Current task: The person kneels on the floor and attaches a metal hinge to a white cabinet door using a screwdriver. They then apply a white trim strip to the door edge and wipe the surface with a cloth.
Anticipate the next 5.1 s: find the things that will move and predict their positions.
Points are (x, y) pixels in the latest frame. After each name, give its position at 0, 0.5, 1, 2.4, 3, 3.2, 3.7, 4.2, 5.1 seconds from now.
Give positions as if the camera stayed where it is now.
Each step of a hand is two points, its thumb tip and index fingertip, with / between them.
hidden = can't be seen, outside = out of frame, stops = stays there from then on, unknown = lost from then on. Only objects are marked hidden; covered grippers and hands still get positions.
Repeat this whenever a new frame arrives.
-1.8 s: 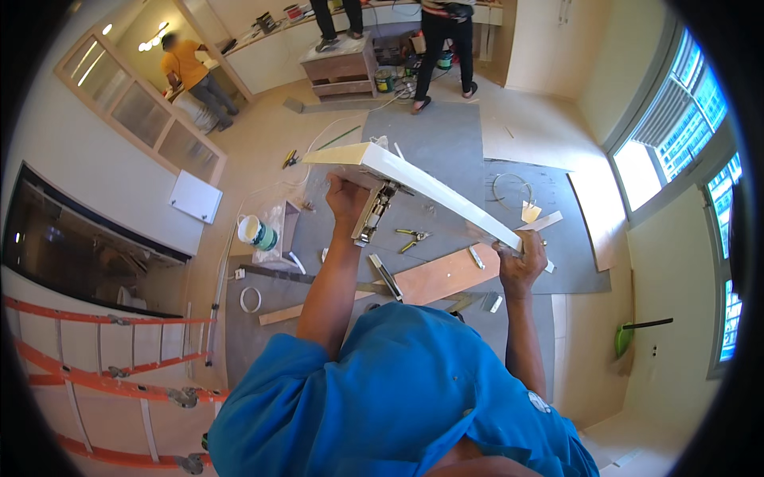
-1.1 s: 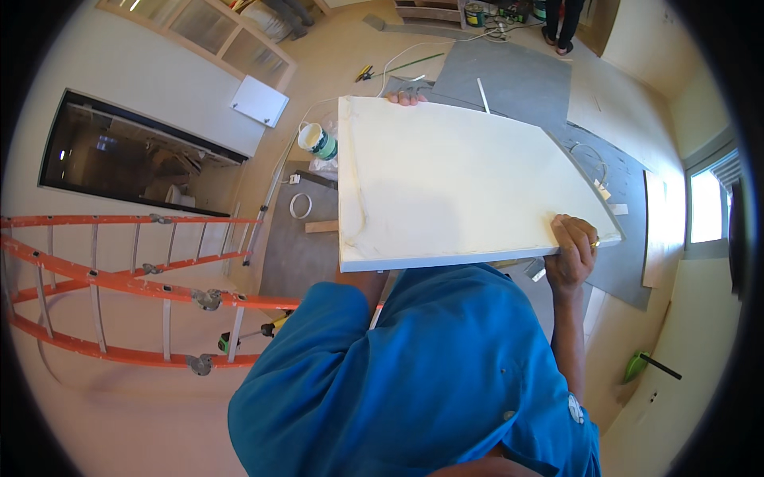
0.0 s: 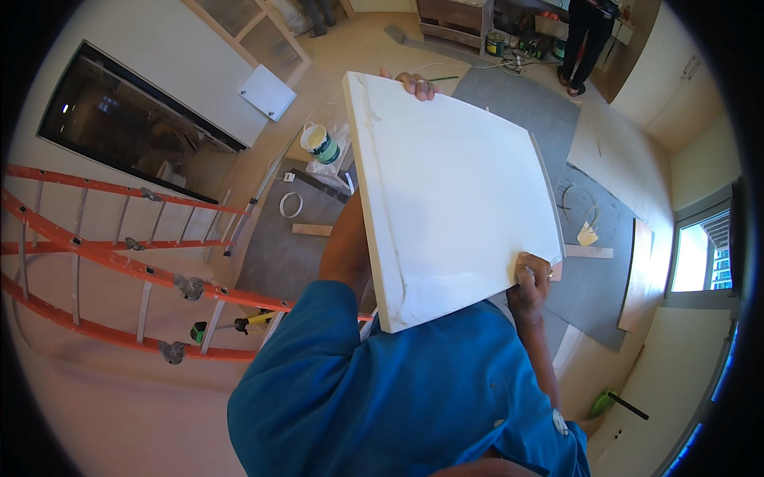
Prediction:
white cabinet door with hinges: (451, 197) (462, 158) (489, 174) (527, 123) (584, 198) (585, 182) (566, 168) (579, 149) (525, 127)
left hand: (382, 72)/(407, 92) outside/(455, 30) (443, 36)/(470, 75) outside (518, 146)/(521, 152) (533, 139)/(534, 144) (530, 148)/(529, 157) (542, 141)/(544, 149) (483, 123)/(495, 131)
right hand: (519, 272)/(517, 265) (508, 247)/(519, 208) (483, 133)/(498, 83) (628, 136)/(636, 146) (678, 157)/(679, 202) (649, 153)/(650, 187) (589, 139)/(596, 163) (603, 123)/(608, 146) (544, 107)/(553, 123)

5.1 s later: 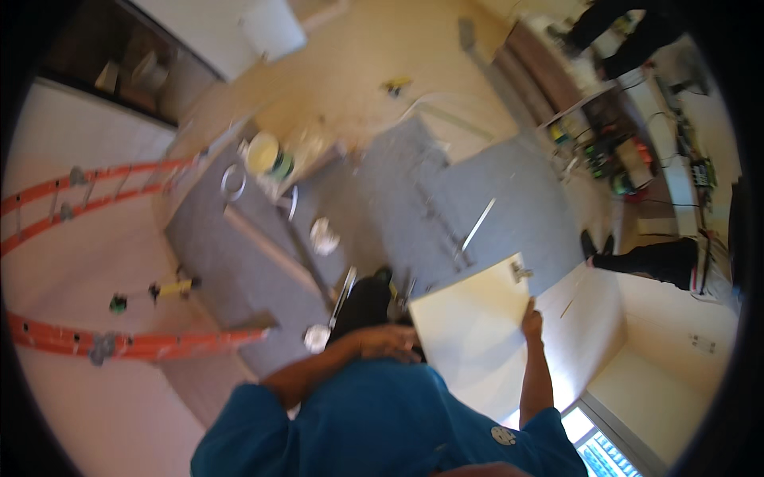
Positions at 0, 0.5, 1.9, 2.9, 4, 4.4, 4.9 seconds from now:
white cabinet door with hinges: (475, 334) (452, 269) (418, 231) (411, 201) (408, 193) (403, 195) (402, 194)
small wooden hand plane: (356, 157) (356, 157) (356, 157) (356, 160) (345, 163) (343, 167) (341, 175)
left hand: (412, 349)/(426, 346) (374, 284)/(392, 285) (347, 213)/(359, 225) (363, 168)/(351, 155) (337, 159)/(347, 158) (338, 162)/(344, 161) (341, 181)/(338, 171)
right hand: (527, 299)/(523, 311) (509, 223)/(510, 246) (455, 191)/(459, 213) (438, 162)/(444, 175) (383, 162)/(394, 147) (379, 158)/(386, 145) (393, 148)/(398, 144)

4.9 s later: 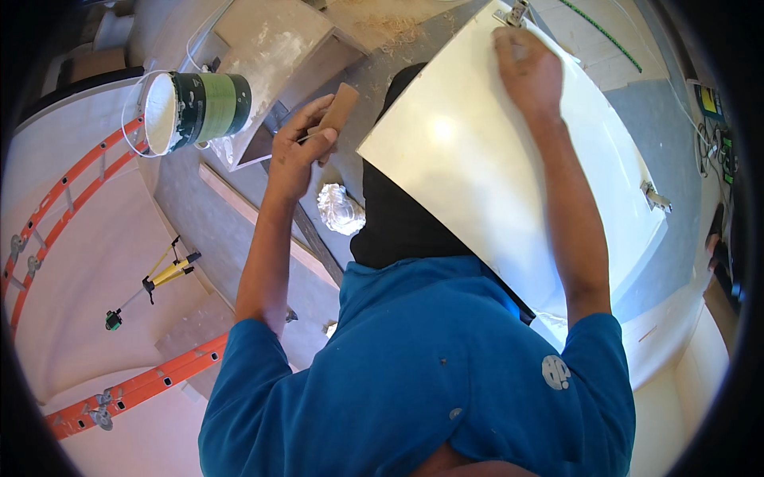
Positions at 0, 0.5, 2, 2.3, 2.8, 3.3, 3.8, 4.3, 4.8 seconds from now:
white cabinet door with hinges: (501, 161) (504, 166) (511, 166) (509, 165) (500, 171) (517, 168) (517, 171) (510, 171) (507, 171)
small wooden hand plane: (334, 116) (342, 155) outside outside (346, 188) (392, 109) outside (358, 50) (359, 190)
left hand: (334, 132)/(331, 100) (342, 182)/(340, 141) outside outside (345, 200)/(340, 162) (391, 128)/(390, 89) (480, 4)/outside (365, 62)/(355, 36) (351, 203)/(349, 165)
right hand: (489, 39)/(498, 32) (530, 41)/(548, 32) (526, 42)/(533, 32) (523, 42)/(534, 30) (535, 40)/(545, 32) (519, 40)/(525, 27) (526, 43)/(525, 31) (534, 47)/(532, 35) (538, 39)/(539, 25)

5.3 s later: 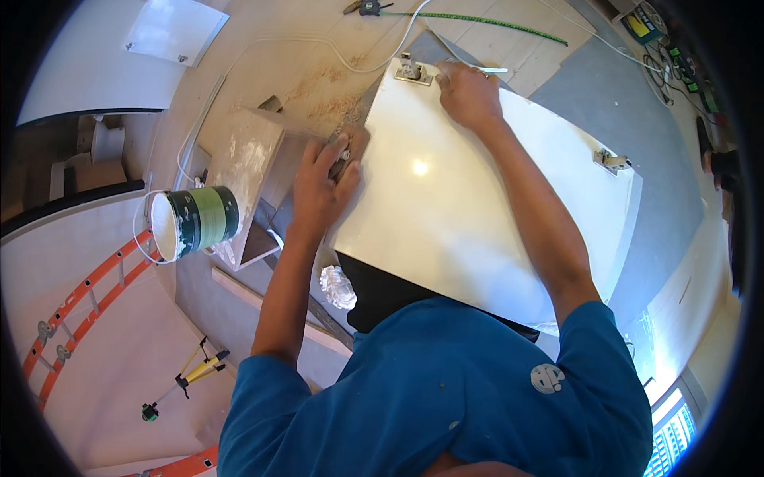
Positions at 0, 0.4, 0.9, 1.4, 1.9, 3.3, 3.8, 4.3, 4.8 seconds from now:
white cabinet door with hinges: (477, 197) (481, 202) (479, 200) (473, 200) (467, 200) (438, 213) (461, 209) (462, 199) (469, 202)
small wooden hand plane: (344, 155) (385, 41) (343, 148) (378, 62) (303, 95) (293, 241) (322, 245) (330, 232) (277, 154)
left hand: (354, 166)/(345, 138) (392, 47)/(380, 31) (348, 161)/(338, 133) (387, 74)/(376, 54) (300, 86)/(304, 89) (302, 249)/(289, 232) (331, 262)/(317, 233) (338, 248)/(326, 222) (309, 135)/(299, 116)
right hand: (442, 80)/(440, 71) (439, 83)/(438, 75) (440, 82)/(437, 74) (437, 83)/(428, 71) (435, 74)/(431, 65) (394, 147)/(376, 120) (368, 187)/(352, 164) (447, 77)/(470, 72) (454, 77)/(483, 58)

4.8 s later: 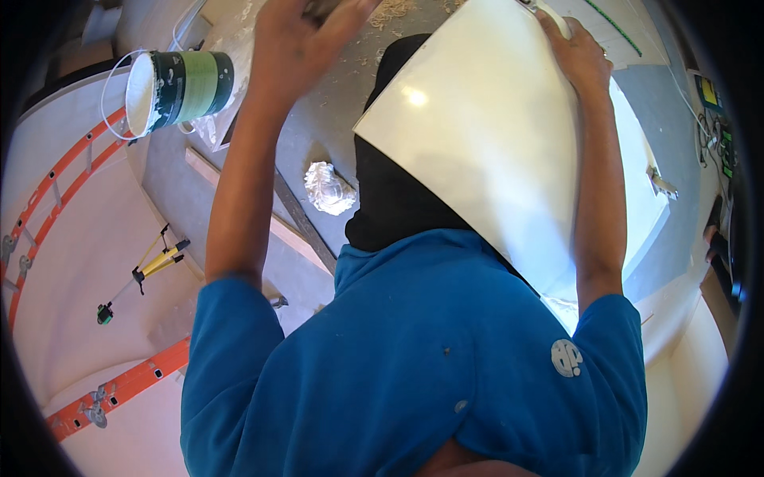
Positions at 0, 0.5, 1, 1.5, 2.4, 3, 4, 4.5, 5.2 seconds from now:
white cabinet door with hinges: (501, 143) (503, 144) (501, 141) (505, 140) (513, 138) (522, 138) (527, 135) (535, 133) (528, 136)
small wooden hand plane: (320, 10) (339, 143) (404, 40) (330, 148) (243, 23) (306, 132) (332, 132) (359, 110) (352, 127)
left hand: outside (345, 165)/(338, 127) (406, 54)/(390, 19) (335, 170)/(327, 130) outside (317, 136)/(306, 118) (343, 151)/(325, 120) (366, 129)/(357, 97) (356, 148)/(347, 113)
right hand: (539, 19)/(570, 18) (536, 14)/(559, 23) (529, 10)/(554, 21) (534, 17)/(561, 18) (542, 11)/(565, 6) (385, 150)/(361, 120) (399, 106)/(383, 84) (436, 81)/(396, 16) (416, 87)/(394, 63)

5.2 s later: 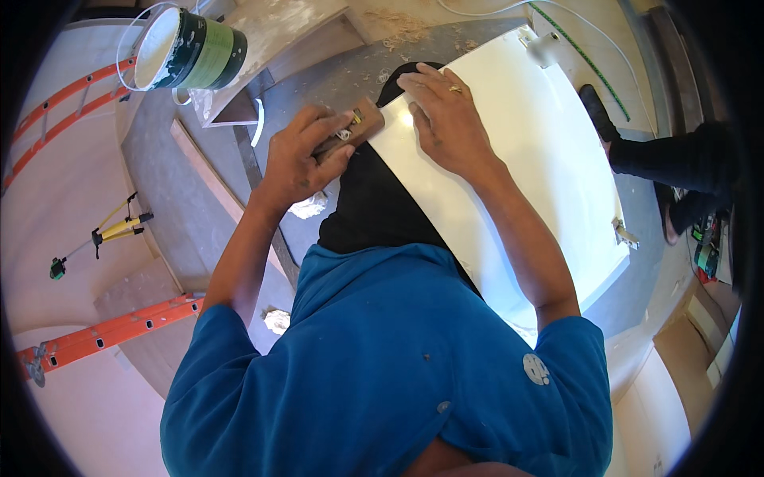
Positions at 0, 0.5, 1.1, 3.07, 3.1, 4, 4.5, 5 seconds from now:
white cabinet door with hinges: (507, 173) (515, 176) (520, 165) (577, 59) (567, 58) (601, 64) (605, 73) (583, 59)
small wooden hand plane: (350, 130) (425, 63) (348, 77) hidden hidden hidden hidden hidden
left hand: (348, 151)/(349, 116) (427, 83)/(425, 54) (361, 74)/(352, 79) outside outside (631, 43)/(614, 12) (628, 40)/(606, 5) (618, 40)/(612, 12)
right hand: (417, 108)/(403, 82) (478, 81)/(495, 46) (414, 103)/(422, 70) (610, 140)/(616, 126) (602, 135)/(609, 119) (665, 114)/(668, 98) (662, 109)/(674, 114) (650, 57)/(643, 41)

